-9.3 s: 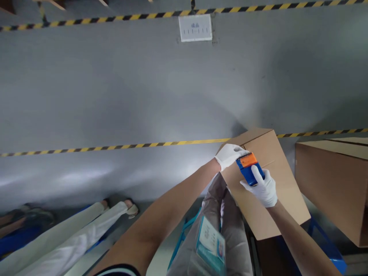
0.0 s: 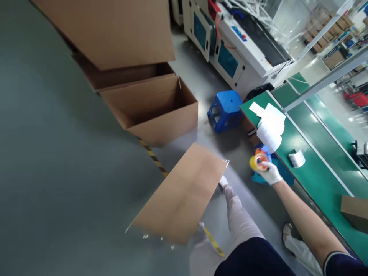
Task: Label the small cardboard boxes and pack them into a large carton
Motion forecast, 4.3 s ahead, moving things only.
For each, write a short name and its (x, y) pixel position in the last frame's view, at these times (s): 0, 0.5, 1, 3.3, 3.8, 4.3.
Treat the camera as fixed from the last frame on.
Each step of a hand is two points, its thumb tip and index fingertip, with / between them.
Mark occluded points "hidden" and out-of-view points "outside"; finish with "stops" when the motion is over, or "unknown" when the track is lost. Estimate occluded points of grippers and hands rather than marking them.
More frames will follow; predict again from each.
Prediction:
large cardboard carton: (179, 193) (179, 193) (189, 183) (193, 187) (194, 187) (194, 182)

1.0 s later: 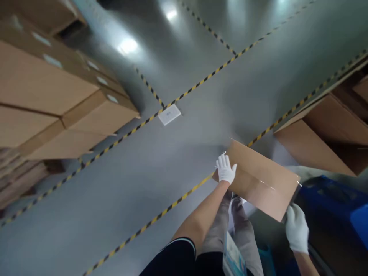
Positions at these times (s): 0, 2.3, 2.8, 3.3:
large cardboard carton: (260, 181) (250, 180) (254, 184) (258, 183)
left hand: (235, 165)/(226, 156) (272, 162)/(262, 160) (282, 194)/(283, 197) (277, 213)/(277, 216)
right hand: (281, 196)/(282, 192) (259, 193)/(249, 186) (280, 195)/(285, 195) (272, 212)/(270, 210)

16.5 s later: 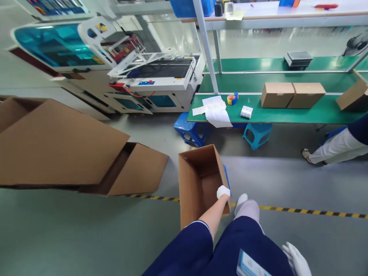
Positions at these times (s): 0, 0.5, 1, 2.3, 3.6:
large cardboard carton: (202, 184) (217, 156) (232, 127) hidden hidden
curled strip of white labels: (246, 112) (246, 112) (246, 112) (245, 111) (248, 81)
small cardboard box: (306, 95) (306, 95) (306, 95) (275, 98) (271, 67)

